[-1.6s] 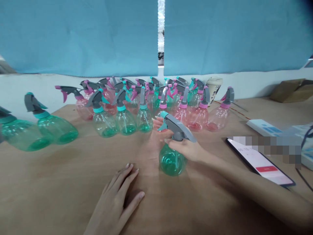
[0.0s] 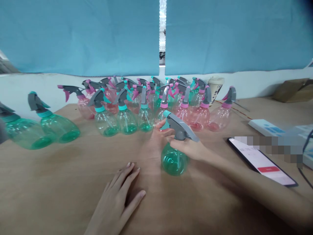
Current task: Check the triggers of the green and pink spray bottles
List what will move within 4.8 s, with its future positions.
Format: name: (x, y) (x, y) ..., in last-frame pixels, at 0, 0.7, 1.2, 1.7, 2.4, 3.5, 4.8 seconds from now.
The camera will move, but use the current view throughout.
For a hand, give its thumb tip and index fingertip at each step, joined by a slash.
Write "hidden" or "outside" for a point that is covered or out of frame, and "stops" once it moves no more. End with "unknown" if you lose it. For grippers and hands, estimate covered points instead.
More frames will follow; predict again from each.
green spray bottle: (175, 151) (175, 152) (175, 151) (176, 152) (177, 152) (157, 155) (81, 131)
left hand: (139, 191)/(138, 170) (139, 191)/(138, 170) (139, 191)/(138, 171) (139, 191)/(139, 171) (138, 190)/(137, 170) (122, 194)/(121, 172) (84, 193)/(81, 177)

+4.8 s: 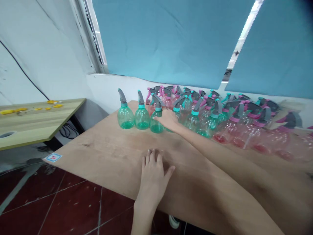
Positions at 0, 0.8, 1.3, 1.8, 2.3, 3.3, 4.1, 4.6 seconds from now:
green spray bottle: (175, 116) (175, 116) (174, 119) (175, 121) (177, 127) (247, 158) (267, 153) (267, 152)
left hand: (170, 166)/(163, 154) (169, 166)/(163, 153) (177, 160)/(170, 146) (163, 132)/(161, 129) (163, 117)/(153, 110) (252, 181)/(238, 147) (234, 168)/(225, 147) (233, 167)/(223, 147)
right hand: (154, 117)/(160, 113) (175, 115)/(180, 110) (169, 116)/(180, 109) (168, 120)/(179, 112) (175, 130)/(178, 116) (252, 156)/(236, 131) (264, 142)/(258, 133) unknown

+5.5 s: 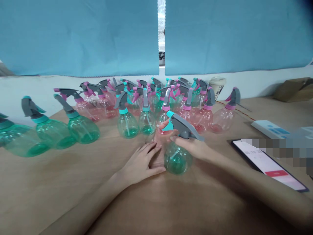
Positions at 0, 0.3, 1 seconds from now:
right hand: (173, 139)/(163, 133) (174, 140)/(163, 133) (174, 138)/(162, 127)

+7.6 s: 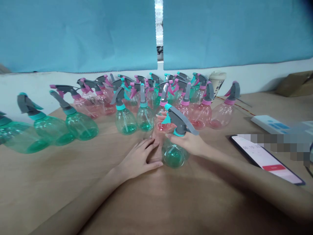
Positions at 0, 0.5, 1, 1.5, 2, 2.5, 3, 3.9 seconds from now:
green spray bottle: hidden hidden (176, 146) (176, 146) (170, 147) (126, 153) (98, 134) (101, 124)
left hand: (162, 165)/(159, 142) (162, 164)/(160, 142) (162, 165)/(159, 142) (162, 164)/(160, 143) (167, 169)/(160, 139) (135, 159)/(124, 141) (102, 137)/(92, 123) (103, 126)/(96, 116)

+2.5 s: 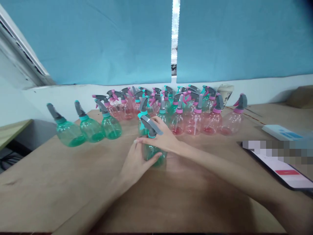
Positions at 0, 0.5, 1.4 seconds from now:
green spray bottle: (154, 146) (127, 132) (127, 125)
left hand: (159, 153)/(150, 138) (131, 134)/(122, 124) (129, 126)/(123, 119)
right hand: (137, 142)/(144, 131) (142, 125)/(150, 117) (140, 121)/(144, 115)

